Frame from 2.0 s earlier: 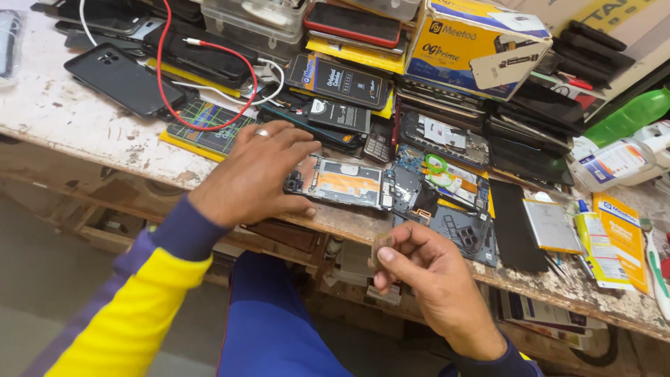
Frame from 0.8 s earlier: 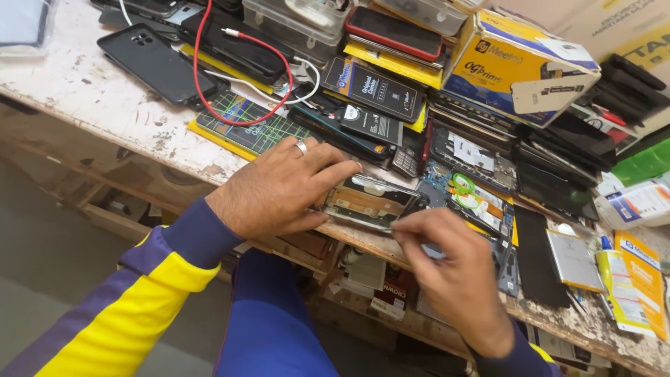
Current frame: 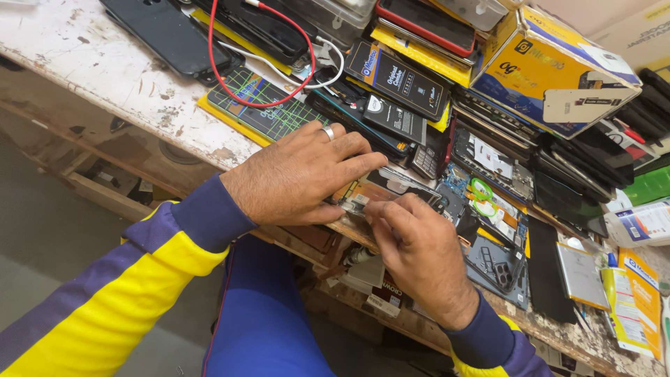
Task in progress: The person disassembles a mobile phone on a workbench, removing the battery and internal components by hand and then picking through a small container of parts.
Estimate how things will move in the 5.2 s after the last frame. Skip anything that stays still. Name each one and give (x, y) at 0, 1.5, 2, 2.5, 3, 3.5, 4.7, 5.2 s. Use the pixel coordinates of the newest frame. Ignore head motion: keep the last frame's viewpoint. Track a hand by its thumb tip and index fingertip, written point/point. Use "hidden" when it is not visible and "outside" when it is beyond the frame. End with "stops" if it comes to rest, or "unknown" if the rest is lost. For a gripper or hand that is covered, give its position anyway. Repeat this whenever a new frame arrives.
opened smartphone chassis with copper-coloured flex cable: (372, 194) (369, 197) (369, 195) (372, 195) (372, 194) (381, 195) (369, 258) (367, 254)
double-edge razor blade: (354, 207) (366, 219) (390, 226) (398, 221) (406, 216) (414, 211) (431, 292) (383, 230)
left hand: (338, 210)/(383, 161) (336, 206)/(381, 159) (337, 208)/(381, 158) (337, 207)/(380, 158) (336, 206)/(380, 155) (341, 198)/(391, 156) (333, 202)/(355, 168) (351, 192)/(361, 167)
right hand: (374, 220)/(369, 209) (386, 228)/(378, 218) (407, 235)/(402, 227) (419, 238)/(413, 232) (431, 235)/(426, 223) (423, 219)/(422, 213) (437, 295)/(432, 287) (387, 235)/(393, 227)

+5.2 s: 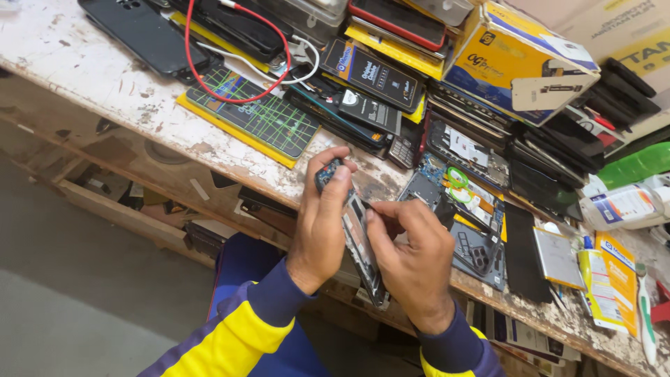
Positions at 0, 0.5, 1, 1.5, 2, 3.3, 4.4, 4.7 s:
opened smartphone chassis with copper-coloured flex cable: (354, 232) (353, 230) (354, 233) (355, 232) (353, 230) (348, 239) (343, 249) (359, 241)
double-edge razor blade: (367, 207) (361, 201) hidden hidden hidden (368, 174) stops
left hand: (336, 173)/(345, 152) (339, 170)/(345, 151) (339, 169)/(344, 154) (340, 168)/(345, 153) (340, 169)/(345, 152) (328, 177)/(350, 159) (305, 198)/(348, 163) (315, 227)/(339, 164)
right hand: (372, 214)/(378, 207) (366, 209)/(369, 202) (369, 222)/(369, 213) (379, 245)/(381, 239) (385, 261)/(390, 255) (382, 207)/(388, 203) (369, 290)/(373, 258) (368, 313)/(383, 295)

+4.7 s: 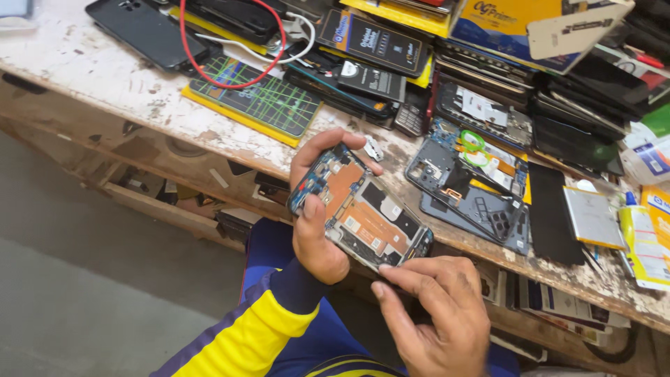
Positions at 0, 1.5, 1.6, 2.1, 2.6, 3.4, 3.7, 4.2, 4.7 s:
opened smartphone chassis with copper-coloured flex cable: (359, 213) (370, 175) (368, 172) stops
left hand: (309, 200)/(336, 137) (335, 190)/(329, 127) (335, 189)/(330, 128) (330, 186)/(328, 131) (323, 177)/(324, 127) (328, 178)/(327, 128) (329, 179)/(326, 126) (336, 183)/(334, 129) (335, 183)/(334, 126)
right hand: (378, 286)/(391, 266) (391, 239)/(401, 221) (388, 239)/(398, 220) (381, 232)/(393, 219) (375, 227)/(386, 216) (373, 227)/(383, 210) (370, 226)/(379, 214) (371, 228)/(381, 218) (373, 224)/(384, 217)

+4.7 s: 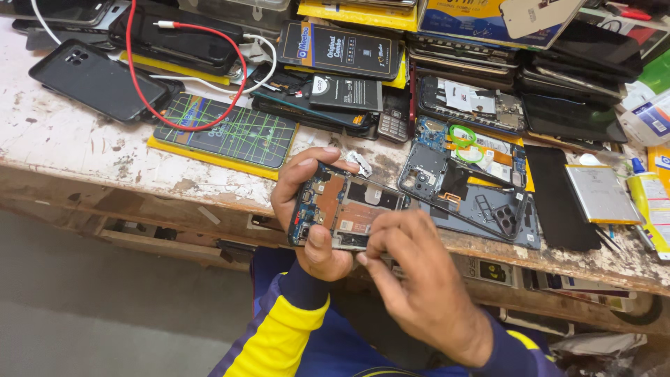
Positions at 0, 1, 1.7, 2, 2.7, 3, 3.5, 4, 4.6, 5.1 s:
opened smartphone chassis with copper-coloured flex cable: (347, 210) (346, 211) (347, 210) (339, 206) (332, 205) (329, 204) (307, 229) (270, 245) (266, 247) (280, 233)
left hand: (317, 233)/(306, 164) (320, 228)/(310, 160) (324, 230)/(314, 164) (298, 210)/(292, 145) (292, 208)/(286, 146) (286, 203)/(283, 144) (233, 220)/(248, 157) (191, 232)/(211, 172) (193, 233)/(213, 174) (215, 206)/(232, 156)
right hand: (368, 259)/(378, 251) (376, 262)/(390, 260) (387, 267)/(412, 269) (422, 238)/(410, 228) (368, 256)/(374, 245) (378, 257)/(382, 250) (384, 160)/(390, 154) (384, 149)/(384, 134) (356, 170)/(360, 147) (378, 170)/(372, 159)

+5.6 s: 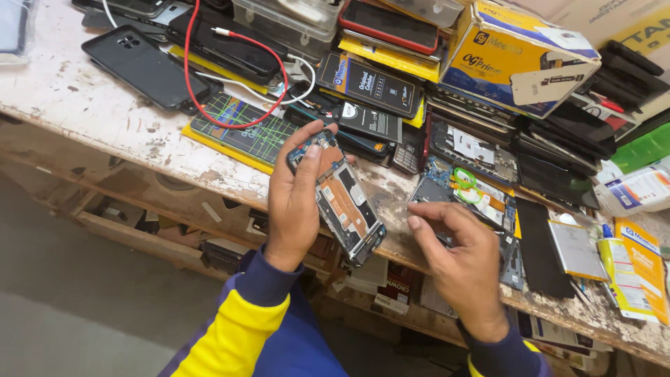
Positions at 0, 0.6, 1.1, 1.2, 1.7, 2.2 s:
opened smartphone chassis with copper-coloured flex cable: (336, 198) (345, 210) stops
double-edge razor blade: (403, 212) (383, 229) (382, 209) (382, 209) (382, 209) hidden
left hand: (311, 150)/(321, 124) (332, 167)/(330, 136) (326, 175)/(335, 140) stops
right hand: (415, 221)/(416, 207) (389, 238)/(395, 231) (362, 217)/(366, 211) (354, 212)/(359, 203) (347, 201)/(346, 192) (346, 196)/(341, 186)

